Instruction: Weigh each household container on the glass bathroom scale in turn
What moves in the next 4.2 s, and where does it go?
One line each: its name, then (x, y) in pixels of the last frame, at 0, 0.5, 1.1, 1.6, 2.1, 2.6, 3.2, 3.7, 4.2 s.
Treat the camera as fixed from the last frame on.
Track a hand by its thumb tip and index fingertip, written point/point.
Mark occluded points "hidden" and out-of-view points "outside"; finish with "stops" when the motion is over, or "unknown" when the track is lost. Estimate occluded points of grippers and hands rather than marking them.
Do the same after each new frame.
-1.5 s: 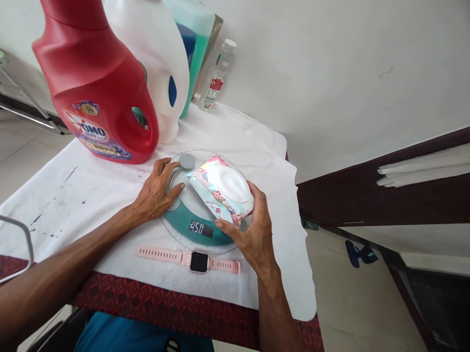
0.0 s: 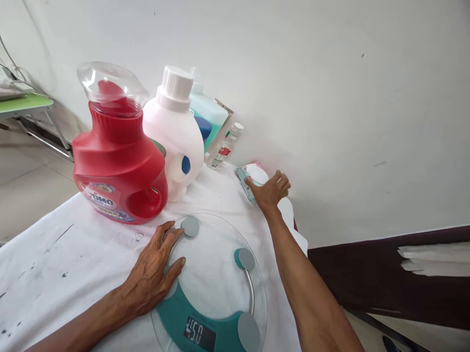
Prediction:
small clear plastic bottle: (227, 147) (227, 143) (269, 229) (244, 281) (243, 252) (243, 252) (243, 252) (247, 293) (245, 297)
right hand: (243, 176)/(268, 169) (213, 144)/(227, 143) (235, 235)/(242, 225) (211, 318)/(231, 267) (305, 319)/(280, 293) (286, 304)/(269, 290) (285, 306)/(273, 293) (260, 331)/(260, 260) (213, 289)/(234, 268)

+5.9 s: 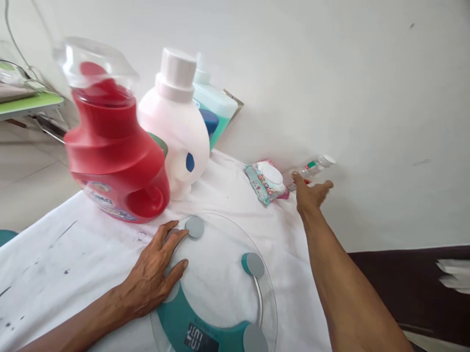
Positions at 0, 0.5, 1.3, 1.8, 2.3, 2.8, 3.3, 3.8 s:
white detergent jug with green label: (176, 132) (181, 128) (222, 142) (301, 275) (313, 250) (320, 242) (320, 242) (302, 266)
right hand: (292, 173)/(317, 173) (172, 147)/(192, 143) (212, 151)/(237, 163) (336, 351)/outside outside/(325, 335) (314, 318)/(292, 335) (309, 315)/(291, 335) outside/(351, 338)

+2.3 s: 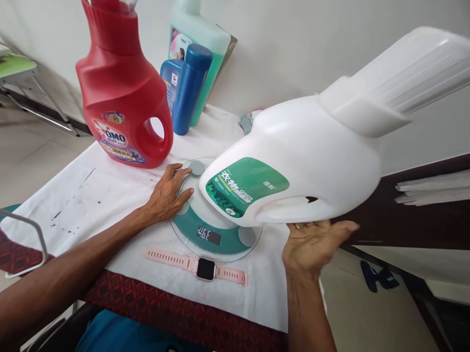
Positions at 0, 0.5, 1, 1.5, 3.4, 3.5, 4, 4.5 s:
white detergent jug with green label: (294, 161) (300, 156) (300, 156) (282, 164) (322, 118) stops
red OMO detergent jug: (123, 98) (123, 98) (123, 98) (123, 98) (123, 98) (123, 98) (123, 110) (141, 61)
right hand: (356, 220)/(296, 211) (291, 208)/(276, 225) (288, 207)/(275, 225) (337, 204)/(310, 191) unknown

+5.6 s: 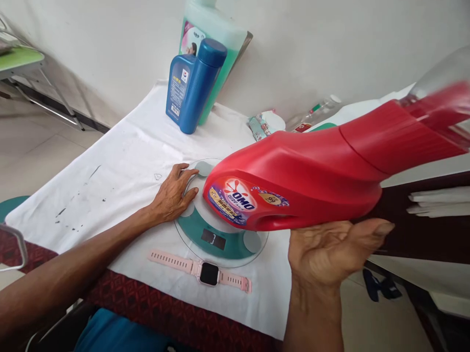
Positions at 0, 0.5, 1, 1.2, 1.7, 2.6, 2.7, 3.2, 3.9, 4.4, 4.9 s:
red OMO detergent jug: (305, 176) (309, 172) (309, 172) (309, 172) (286, 175) (408, 199) (401, 196) (352, 186) (394, 174) stops
blue plastic bottle: (192, 86) (192, 86) (192, 86) (192, 86) (192, 86) (192, 86) (192, 86) (192, 86) (192, 86) (188, 93) (271, 141)
right hand: (396, 215)/(319, 207) (310, 219)/(286, 211) (299, 215)/(285, 211) (301, 216)/(284, 210) (361, 234)/(314, 209) (463, 219)/(420, 248) (446, 213)/(412, 241) (394, 193)/(359, 215) (242, 104)/(258, 102) (178, 87)/(200, 80) (256, 141)/(282, 125)

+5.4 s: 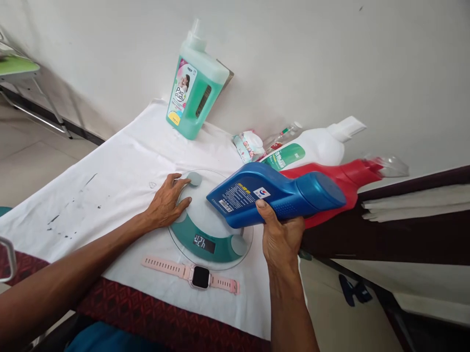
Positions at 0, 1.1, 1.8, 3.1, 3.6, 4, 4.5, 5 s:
blue plastic bottle: (264, 196) (273, 196) (273, 196) (267, 146) (254, 143) stops
translucent green detergent jug: (195, 90) (195, 90) (195, 90) (195, 90) (195, 90) (194, 93) (192, 95) (258, 159)
right hand: (258, 200)/(275, 183) (262, 226)/(257, 212) (266, 226)/(261, 211) (261, 141)/(282, 145) (247, 134)/(292, 123) (199, 89)/(210, 101) (192, 75)/(200, 103) (275, 166)/(285, 202)

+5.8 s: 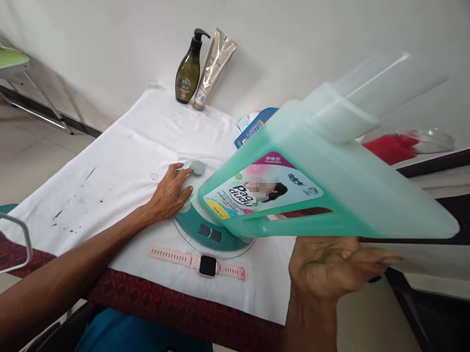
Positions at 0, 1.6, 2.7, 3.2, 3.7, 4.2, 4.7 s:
translucent green detergent jug: (301, 181) (302, 180) (332, 72) (263, 114) stops
gold squeeze tube: (214, 68) (214, 68) (214, 68) (214, 68) (214, 68) (212, 72) (226, 68)
right hand: (377, 234)/(321, 229) (345, 232)/(304, 221) (388, 56)/(359, 105) (289, 101)/(284, 127) (268, 97)/(305, 76) (213, 62)/(217, 63) (226, 63)/(226, 71)

